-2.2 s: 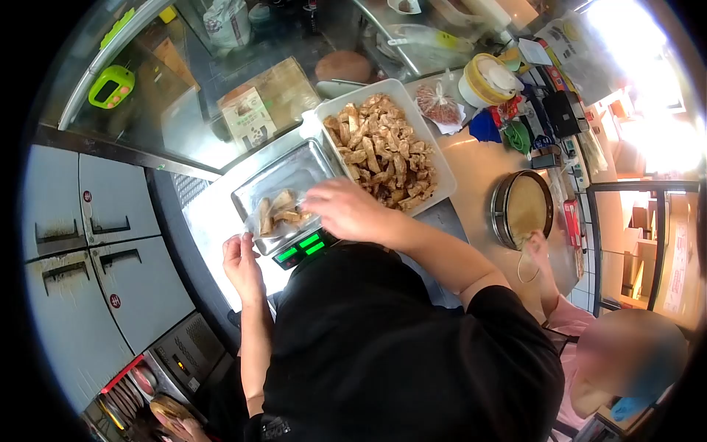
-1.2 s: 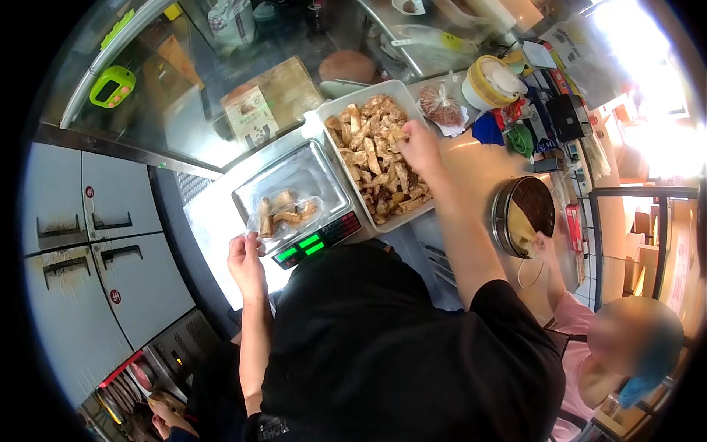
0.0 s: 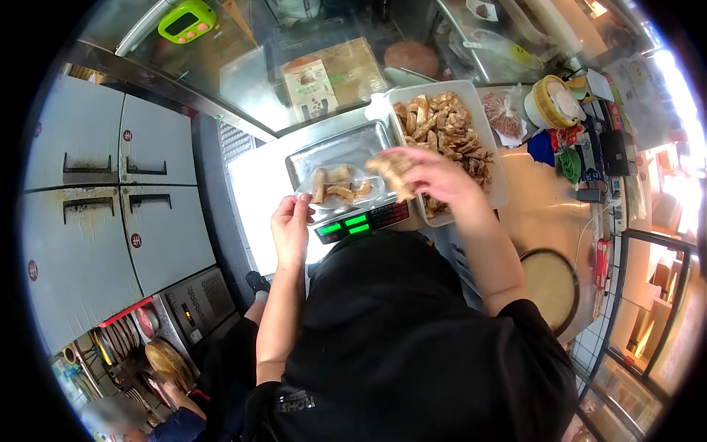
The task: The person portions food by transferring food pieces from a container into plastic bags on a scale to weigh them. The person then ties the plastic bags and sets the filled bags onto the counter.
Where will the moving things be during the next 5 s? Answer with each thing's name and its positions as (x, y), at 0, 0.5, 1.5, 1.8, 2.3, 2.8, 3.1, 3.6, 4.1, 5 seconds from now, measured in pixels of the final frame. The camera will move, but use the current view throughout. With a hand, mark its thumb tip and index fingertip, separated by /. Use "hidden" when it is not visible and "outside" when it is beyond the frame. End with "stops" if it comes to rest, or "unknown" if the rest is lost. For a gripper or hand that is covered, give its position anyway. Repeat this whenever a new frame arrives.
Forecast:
browned meat piece: (391, 173) (337, 174) (339, 179) (339, 179) (339, 179) hidden hidden hidden hidden hidden
thin brown meat strip: hidden hidden hidden (418, 145) (442, 140) (372, 176) (365, 173) (359, 181) (366, 180) (438, 124)
left hand: (304, 197)/(313, 202) (303, 198)/(310, 205) (309, 195)/(301, 195) (305, 197)/(297, 197) (306, 196)/(298, 194) (305, 197)/(298, 197) (305, 199)/(296, 199) (304, 202)/(295, 197) (302, 205)/(294, 200) (307, 206)/(299, 203)
right hand: (403, 179)/(381, 156) (331, 179)/(332, 171) (434, 144)/(425, 130) (427, 149)/(418, 140) (446, 144)/(440, 140) (385, 182)/(375, 168) (379, 183)/(369, 168) (373, 188)/(362, 177) (378, 189)/(366, 176) (444, 135)/(437, 123)

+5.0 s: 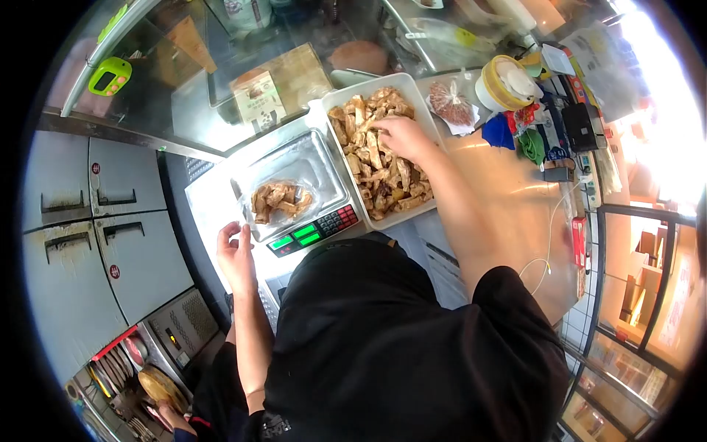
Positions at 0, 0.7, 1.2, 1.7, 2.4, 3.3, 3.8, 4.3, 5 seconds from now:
pale meat strip: hidden hidden hidden (396, 101) (398, 122) (291, 199) (291, 200) (292, 200) (283, 200)
left hand: (247, 228)/(240, 225) (243, 227)/(236, 224) (233, 237)/(227, 234) (236, 230)/(231, 228) (236, 229)/(231, 226) (243, 232)/(239, 226) (247, 232)/(241, 225) (249, 233)/(240, 226) (225, 217)/(234, 220)
right hand: (381, 135)/(373, 124) (379, 131)/(374, 122) (421, 72)/(420, 61) (404, 112)/(402, 103) (410, 111)/(406, 108) (301, 199)/(300, 180) (302, 202)/(302, 181) (318, 180)/(324, 163) (310, 180)/(308, 160)

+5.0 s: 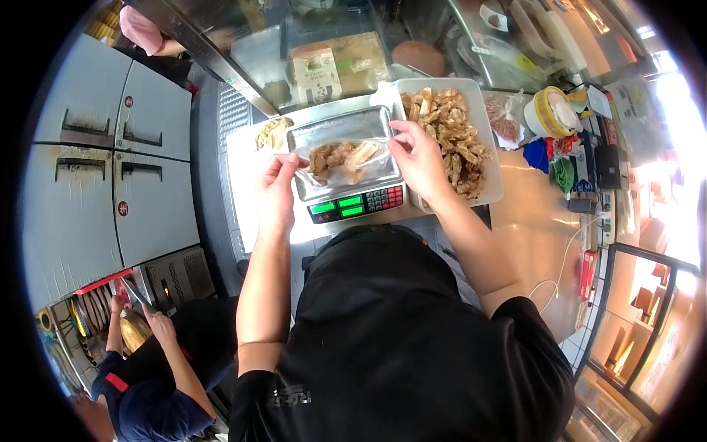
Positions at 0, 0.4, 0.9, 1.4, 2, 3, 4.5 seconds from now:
clear plastic bag: (342, 161) (352, 165) (352, 165) (350, 174) (353, 174) (352, 178) (270, 168)
left hand: (296, 157)/(304, 163) (315, 174)/(303, 155) (354, 174)/(339, 142) (331, 178)/(326, 165) (320, 160)/(321, 156) (332, 169)/(338, 163) (263, 153)/(259, 153)
right hand: (390, 145)/(391, 127) (391, 163)/(398, 139) (376, 162)/(367, 134) (351, 180)/(344, 151) (366, 156)/(366, 140) (355, 181)/(352, 151) (476, 209)/(491, 193)

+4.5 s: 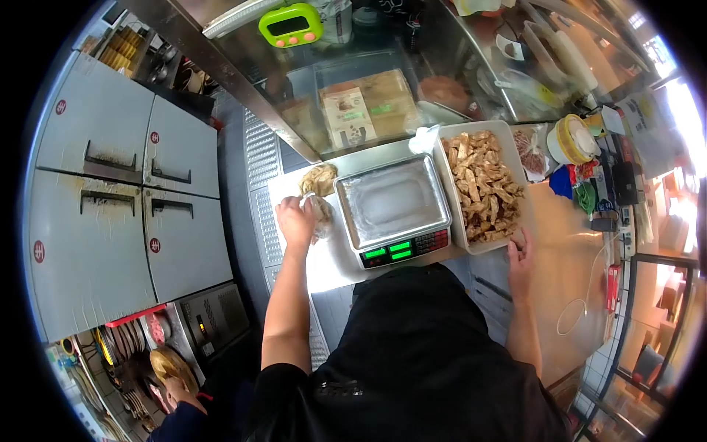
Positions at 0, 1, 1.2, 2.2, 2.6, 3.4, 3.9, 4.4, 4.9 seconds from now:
clear plastic bag: (317, 218) (354, 222) stops
white plastic tub of meat: (483, 185) (483, 185) (483, 185) (486, 188) (493, 189) (509, 187) stops
digital weighing scale: (393, 210) (393, 210) (393, 210) (393, 210) (393, 210) (393, 210) (370, 204) (371, 210) (407, 197)
crumpled beige cloth: (318, 180) (373, 161) (462, 176) (557, 197) stops
stack of thin plastic bags: (424, 140) (424, 140) (424, 140) (424, 140) (424, 140) (424, 140) (424, 140) (438, 144) (519, 165)
left hand: (308, 202)/(303, 201) (377, 167)/(376, 164) (492, 188)/(486, 173) (397, 220)/(387, 202) (478, 207)/(469, 198) (295, 206)/(292, 205) (303, 209)/(316, 210) (305, 208)/(321, 209) (343, 197)/(356, 200)
right hand: (510, 246)/(521, 229) (507, 276)/(510, 271) (500, 274)/(500, 268) (527, 230)/(523, 234) (549, 222)/(544, 224) (529, 248)/(537, 242) (419, 149)/(408, 152) (442, 150)/(439, 149) (547, 181)/(537, 167)

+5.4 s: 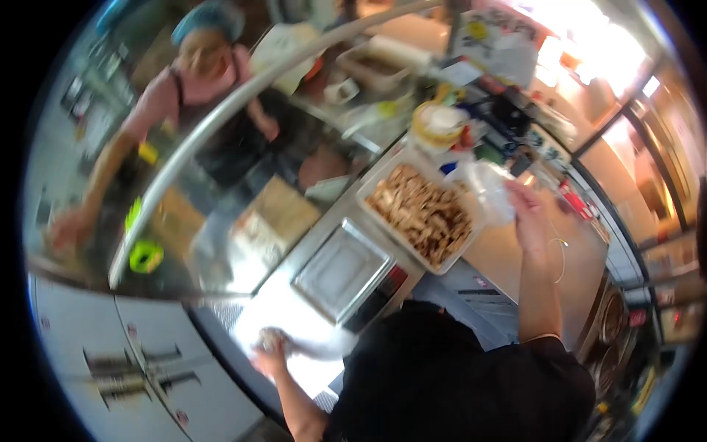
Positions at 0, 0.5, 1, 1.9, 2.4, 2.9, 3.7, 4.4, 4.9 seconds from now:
clear plastic bag: (271, 341) (277, 295) (283, 287) stops
stack of thin plastic bags: (486, 190) (431, 212) (337, 277) (316, 327) (366, 250) (487, 188) stops
clear plastic bag: hidden hidden hidden (355, 273) (467, 272) (480, 255) (350, 250) (372, 271) (356, 275)
left hand: (282, 342)/(251, 345) (284, 299)/(266, 295) (358, 298)/(340, 276) (301, 349)/(300, 340) (375, 257)/(377, 249) (485, 242)/(481, 218) (342, 271)/(343, 270) (352, 282)/(354, 281) (312, 293)/(314, 293)
right hand: (512, 195)/(508, 184) (464, 211)/(459, 200) (353, 268)/(347, 262) (369, 257)/(368, 261) (491, 253)/(491, 253) (499, 232)/(492, 235) (375, 263)/(363, 251) (374, 279)/(372, 278) (388, 247)/(383, 245)

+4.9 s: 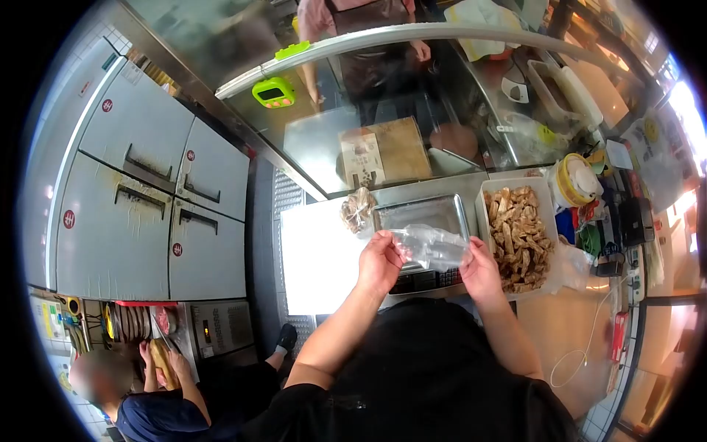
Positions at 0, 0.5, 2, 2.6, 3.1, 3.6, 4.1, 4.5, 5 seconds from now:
clear plastic bag: (431, 246) (410, 277) (418, 254) (430, 233) (430, 233) (430, 233) (430, 233) (423, 234) (433, 236)
handful of browned meat pieces: hidden hidden hidden hidden hidden (539, 247) (503, 234) (426, 233) (439, 233)
left hand: (387, 233)/(390, 234) (406, 242)/(408, 245) (391, 255)/(401, 232) (415, 274)/(427, 246) (413, 251)/(408, 229) (411, 255)/(406, 227) (414, 257)/(407, 227) (390, 256)/(390, 227) (408, 240)/(395, 234)
right hand: (476, 245)/(473, 240) (436, 271)/(435, 269) (464, 255)/(455, 244) (475, 263)/(473, 249) (526, 262)/(534, 242) (527, 260)/(537, 242) (508, 238)/(509, 222) (429, 244)/(442, 218) (458, 253)/(464, 229)

